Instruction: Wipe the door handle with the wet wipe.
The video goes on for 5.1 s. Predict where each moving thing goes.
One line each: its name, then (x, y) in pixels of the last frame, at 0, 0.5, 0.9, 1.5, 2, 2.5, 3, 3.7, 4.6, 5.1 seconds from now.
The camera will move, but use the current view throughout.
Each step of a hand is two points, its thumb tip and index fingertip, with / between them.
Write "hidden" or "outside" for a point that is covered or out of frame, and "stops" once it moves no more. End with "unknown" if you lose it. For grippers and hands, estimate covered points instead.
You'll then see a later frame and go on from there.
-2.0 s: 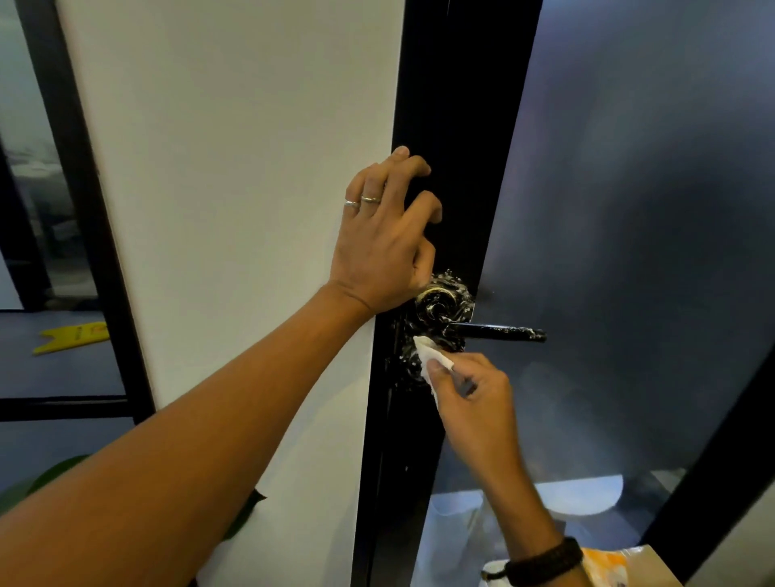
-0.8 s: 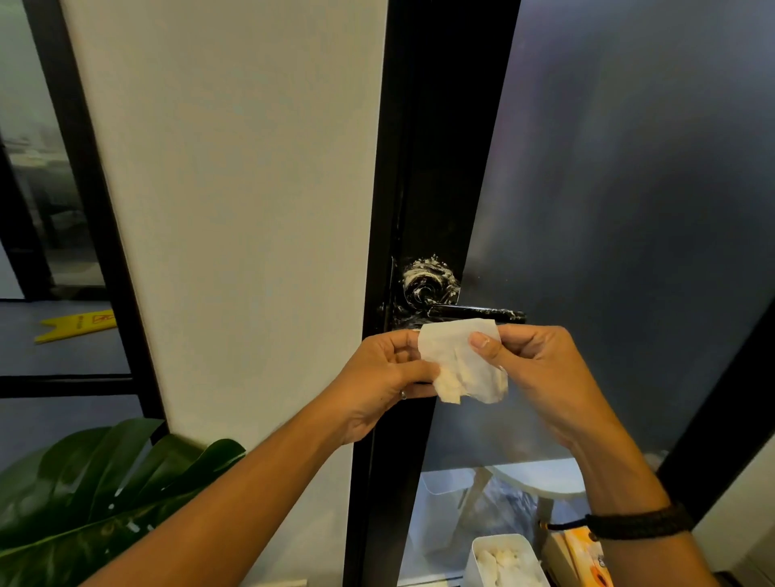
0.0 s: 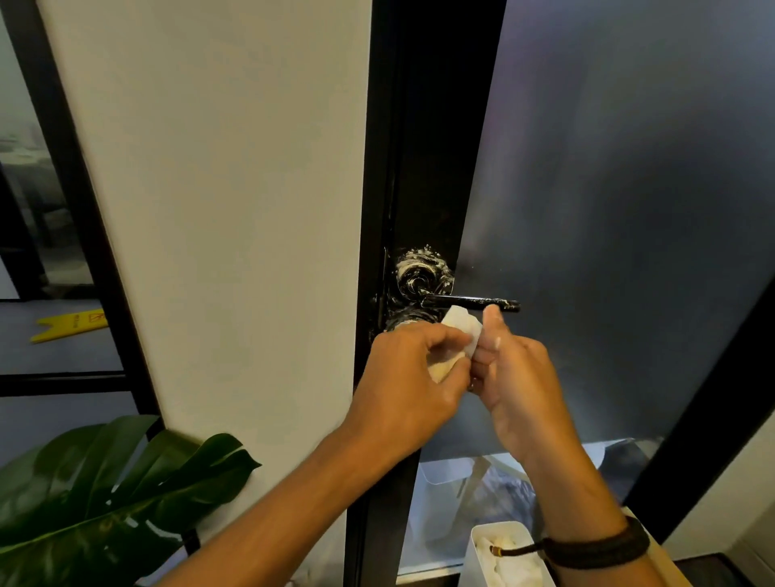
white wet wipe: (457, 336) (469, 285) (405, 261) (401, 262) (400, 279) (399, 279) (398, 284) (441, 274) (407, 275) (402, 277)
left hand: (465, 352)/(468, 331) (428, 275)/(421, 280) (399, 201)/(391, 205) (387, 228)/(395, 194) (388, 217)/(394, 198) (385, 216)/(396, 191) (381, 211)/(392, 192) (383, 217)/(393, 193) stops
right hand: (485, 311)/(448, 335) (488, 261)/(482, 244) (422, 265)/(413, 257) (420, 267)/(404, 258) (418, 267)/(395, 269) (423, 268)/(395, 268) (414, 269)/(394, 278) (452, 272)/(442, 270) (418, 262)/(403, 268) (416, 267)/(404, 272)

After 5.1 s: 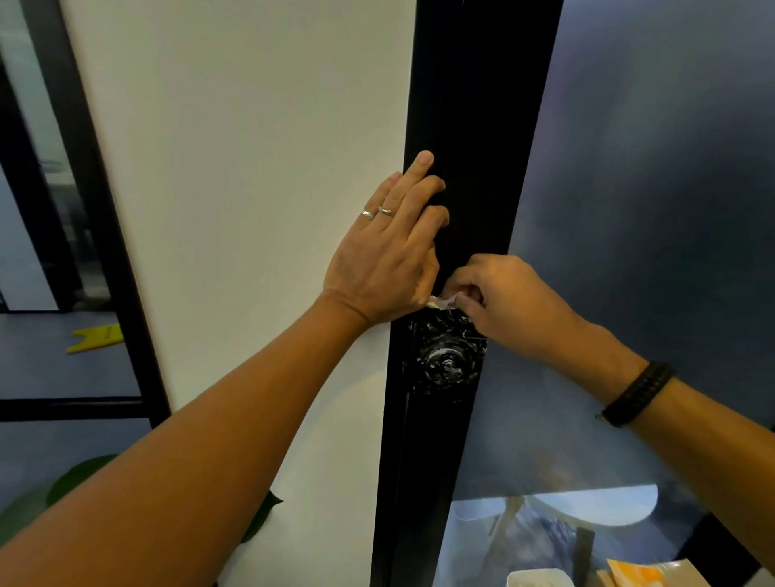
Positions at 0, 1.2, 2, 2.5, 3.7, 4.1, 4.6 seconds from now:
white wet wipe: (441, 303) (440, 306) (463, 342) (523, 331) (486, 356) (484, 319) (488, 323)
left hand: (426, 241)/(431, 216) (426, 243)/(430, 221) (427, 243)/(431, 221) (428, 243)/(431, 222) (429, 243)/(430, 223) (427, 246)/(430, 225) (431, 260)/(431, 239)
right hand: (456, 292)/(442, 298) (455, 298)/(447, 305) (479, 346)/(463, 344) (546, 361)/(533, 346) (505, 357)/(511, 350) (477, 322)/(487, 306) (483, 338)/(483, 337)

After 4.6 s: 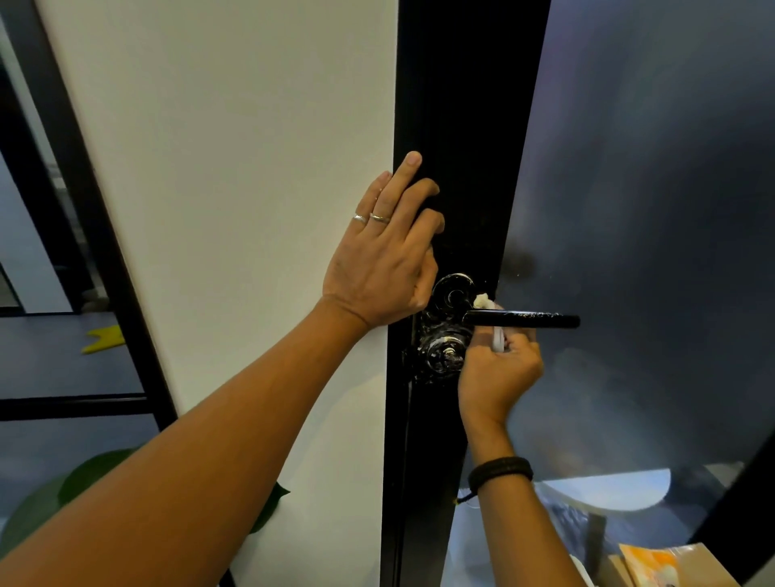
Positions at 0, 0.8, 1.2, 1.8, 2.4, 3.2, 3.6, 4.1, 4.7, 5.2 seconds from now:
white wet wipe: (489, 310) (493, 286) (479, 278) (432, 281) (452, 270) (446, 277) (465, 291) (456, 357) (430, 327) (423, 339)
left hand: (426, 246)/(427, 225) (424, 245)/(427, 218) (423, 245)/(426, 219) (410, 242)/(422, 208) (405, 237)/(422, 208) (409, 236)/(419, 212) (406, 239)/(419, 215) (414, 245)/(423, 222) stops
right hand: (485, 325)/(484, 324) (482, 276)/(484, 274) (466, 265)/(475, 264) (427, 280)/(423, 282) (428, 277)/(440, 276) (422, 281)/(431, 282) (471, 287)/(465, 280) (467, 344)/(467, 340) (430, 312)/(440, 314) (414, 323)/(427, 323)

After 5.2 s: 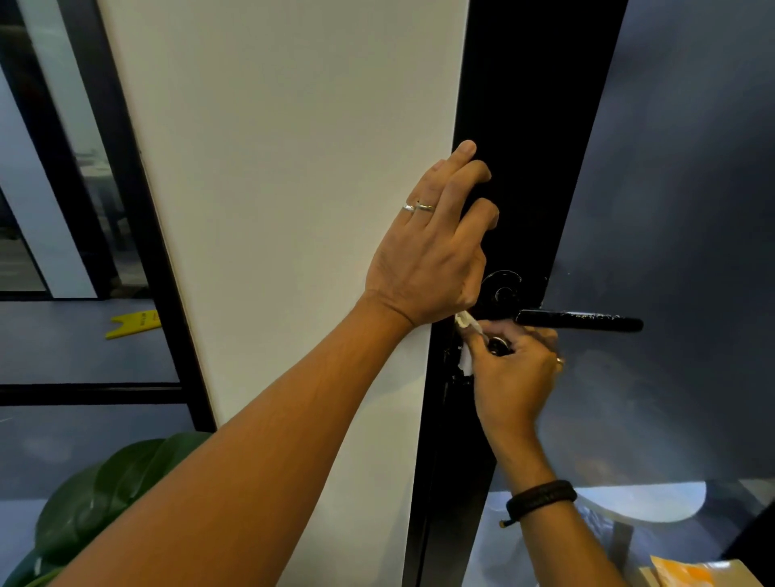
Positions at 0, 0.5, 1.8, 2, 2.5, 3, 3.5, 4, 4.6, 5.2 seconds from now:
white wet wipe: (466, 339) (495, 336) (531, 335) (515, 347) (496, 333) (506, 336) (481, 332) (486, 348) (505, 370) (496, 408)
right hand: (458, 323)/(470, 322) (500, 327)/(508, 332) (531, 341)/(537, 322) (522, 360)/(527, 344) (498, 333)/(501, 328) (510, 337)/(515, 331) (459, 374)/(453, 373) (498, 349)/(497, 337) (501, 348)/(501, 352) (502, 393)/(506, 381)

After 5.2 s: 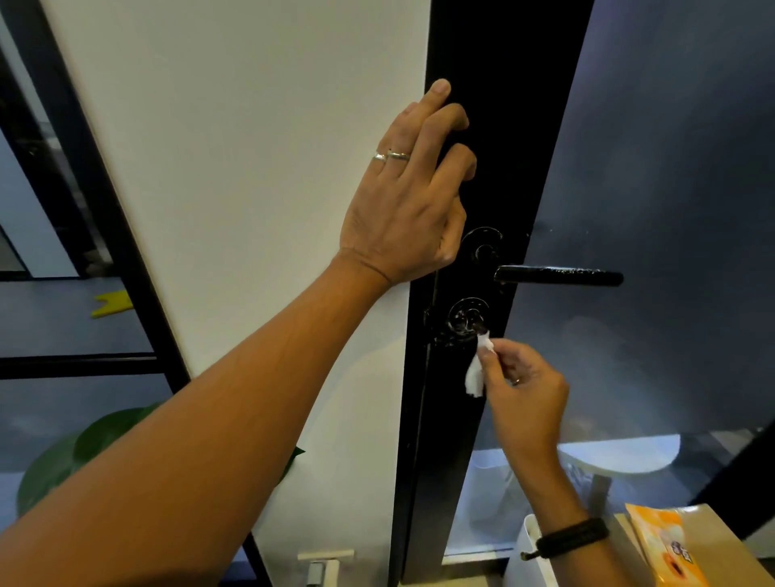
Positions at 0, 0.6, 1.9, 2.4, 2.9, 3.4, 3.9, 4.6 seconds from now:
white wet wipe: (477, 366) (446, 351) (475, 338) (474, 345) (440, 337) (438, 321) (440, 352) (481, 342)
right hand: (483, 351)/(487, 339) (467, 323)/(464, 331) (492, 338)/(497, 334) (471, 350)/(472, 338) (438, 344)/(446, 329) (435, 335)/(441, 316) (447, 344)/(449, 331) (489, 339)/(490, 325)

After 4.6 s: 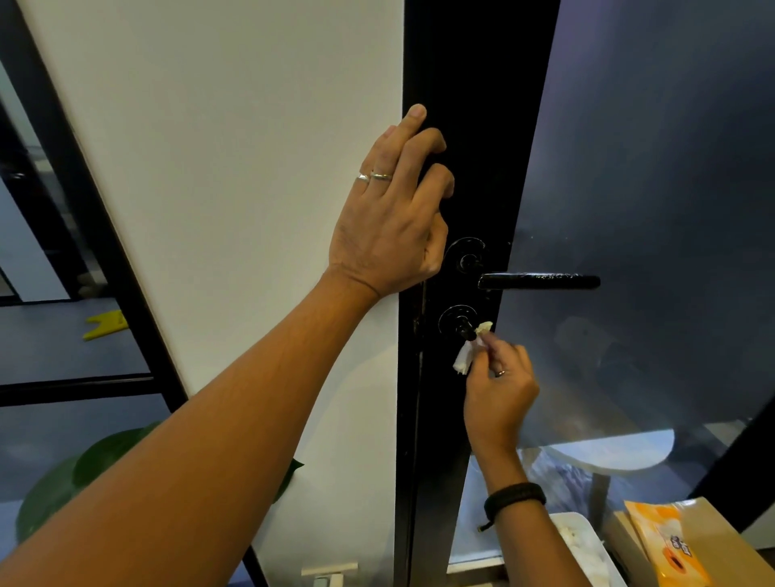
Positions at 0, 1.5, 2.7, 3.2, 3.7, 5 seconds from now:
white wet wipe: (471, 349) (519, 433) (540, 523) (554, 516) (538, 501) (566, 504)
left hand: (431, 207)/(433, 185) (524, 449)/(515, 426) (544, 489)/(539, 482) (527, 470)/(527, 486) (481, 450)/(491, 462) (500, 468)/(499, 460)
right hand: (479, 345)/(479, 331) (543, 442)/(535, 430) (570, 498)/(553, 475) (587, 488)/(570, 475) (594, 493)/(575, 481) (598, 472)/(600, 455)

